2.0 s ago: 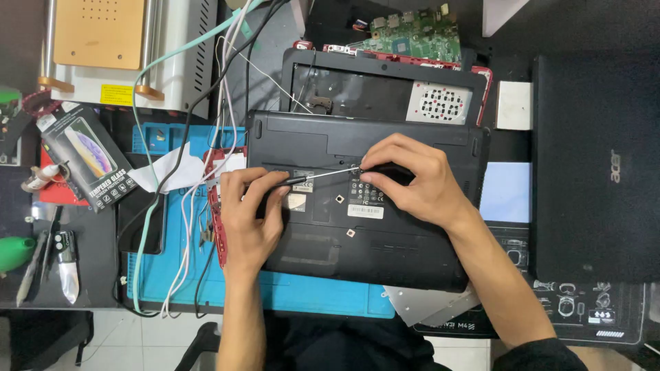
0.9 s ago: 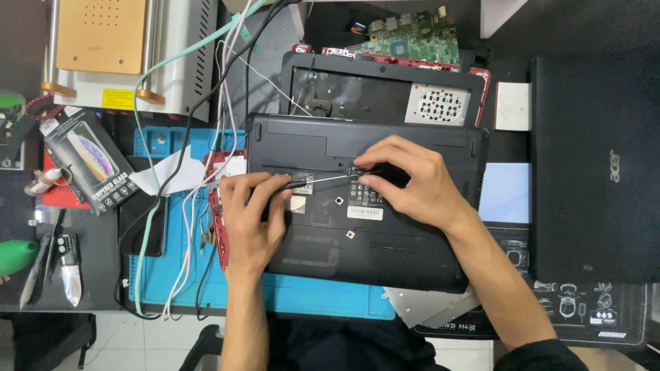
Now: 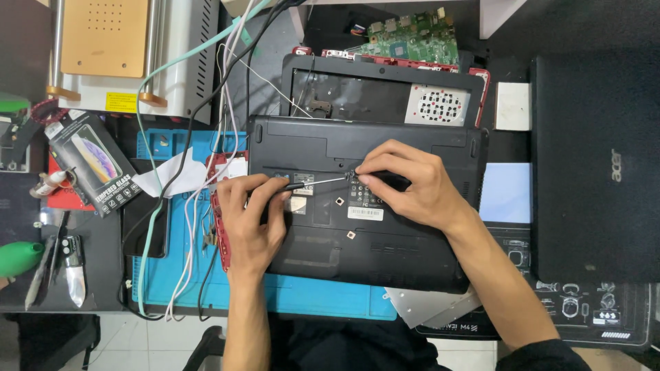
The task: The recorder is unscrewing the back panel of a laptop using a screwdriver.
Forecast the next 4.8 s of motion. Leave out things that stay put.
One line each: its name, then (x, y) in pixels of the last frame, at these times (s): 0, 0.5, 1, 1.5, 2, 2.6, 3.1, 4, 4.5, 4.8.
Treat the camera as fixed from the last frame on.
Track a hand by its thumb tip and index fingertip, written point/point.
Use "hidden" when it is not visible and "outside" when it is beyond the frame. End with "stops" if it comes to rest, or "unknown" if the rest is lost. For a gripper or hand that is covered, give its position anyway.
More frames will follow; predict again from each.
small dark metal hinge bracket: (351, 175) (343, 162) (343, 162) (343, 162) (349, 170) (353, 175) stops
right hand: (364, 181)/(362, 172) (384, 153)/(378, 153) (377, 156)/(381, 149) (377, 155)/(381, 148) (362, 175)/(363, 164) (357, 188)/(356, 169) (360, 185)/(359, 170) (361, 185)/(358, 175) (358, 188)/(354, 169) (358, 185)/(359, 172)

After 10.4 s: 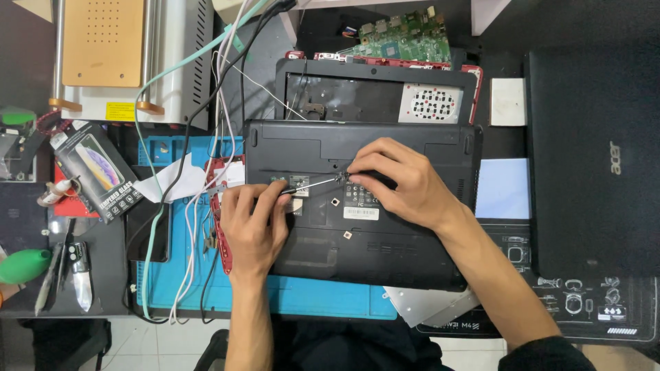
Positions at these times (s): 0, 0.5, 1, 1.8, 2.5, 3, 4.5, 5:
black-handled precision screwdriver: (292, 191) (292, 192) (288, 192) (282, 190) (283, 189) (283, 188) (284, 168) hidden
small dark metal hinge bracket: (343, 176) (344, 177) (341, 175) (333, 169) (334, 167) stops
left hand: (286, 194)/(283, 183) (285, 195)/(282, 184) (284, 193)/(281, 183) (274, 192)/(273, 183) (276, 193)/(272, 182) (276, 192)/(272, 181) (250, 190)/(270, 158) (288, 195)/(301, 165)
right hand: (355, 182)/(355, 170) (351, 190)/(361, 182) (353, 183)/(358, 180) (367, 162)/(369, 158) (367, 161)/(368, 157) (367, 162)/(366, 156) (355, 179)/(352, 155) (355, 182)/(352, 156)

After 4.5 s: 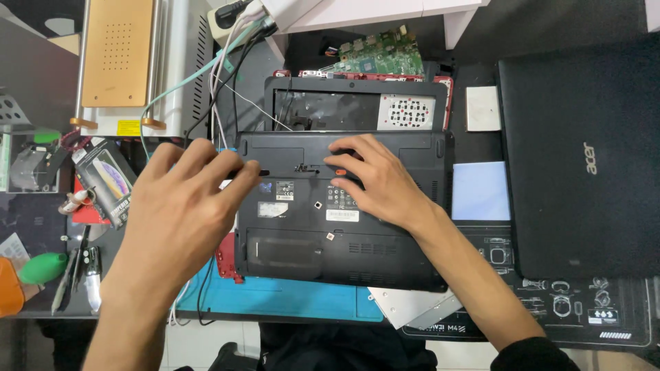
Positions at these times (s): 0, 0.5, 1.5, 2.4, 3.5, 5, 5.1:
black-handled precision screwdriver: (260, 173) hidden hidden (253, 180) (267, 195) (279, 200) (279, 200)
small dark metal hinge bracket: (305, 168) (305, 168) hidden (311, 178) (316, 181) stops
left hand: (230, 193)/(246, 165) (263, 197)/(274, 170) (288, 185)/(289, 167) (238, 192)/(228, 180) (253, 204)/(246, 193) (270, 207)/(264, 198) (270, 207)/(265, 198)
right hand: (334, 185)/(330, 162) (334, 187)/(330, 164) (335, 187)/(331, 165) (329, 184)/(333, 173) (327, 193)/(325, 177) (331, 191)/(330, 179) (332, 191)/(330, 180)

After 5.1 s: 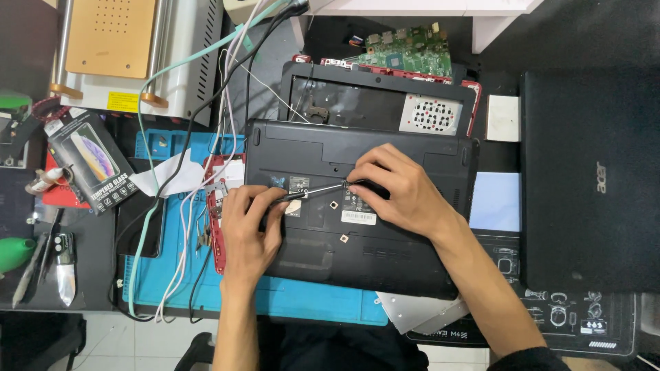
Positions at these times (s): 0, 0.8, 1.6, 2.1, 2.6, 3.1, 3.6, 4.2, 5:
right hand: (354, 192)/(355, 180) (352, 198)/(352, 178) (352, 202)/(352, 178) (355, 198)/(355, 182) (357, 193)/(355, 185) (358, 193)/(356, 182) (357, 193)/(359, 184) (358, 193)/(358, 186) (371, 169)/(372, 173)

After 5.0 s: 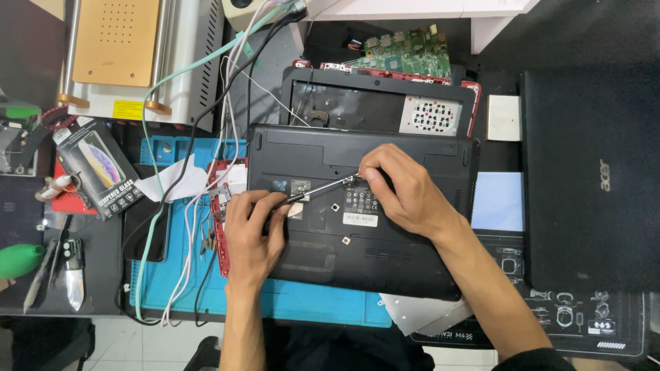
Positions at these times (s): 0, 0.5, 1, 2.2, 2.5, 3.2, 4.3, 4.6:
right hand: (368, 170)/(369, 174) (359, 178)/(363, 171) (350, 196)/(345, 175) (351, 195)/(352, 187) (351, 195)/(352, 188) (350, 194)/(348, 184) (352, 196)/(345, 177) (351, 200)/(346, 180)

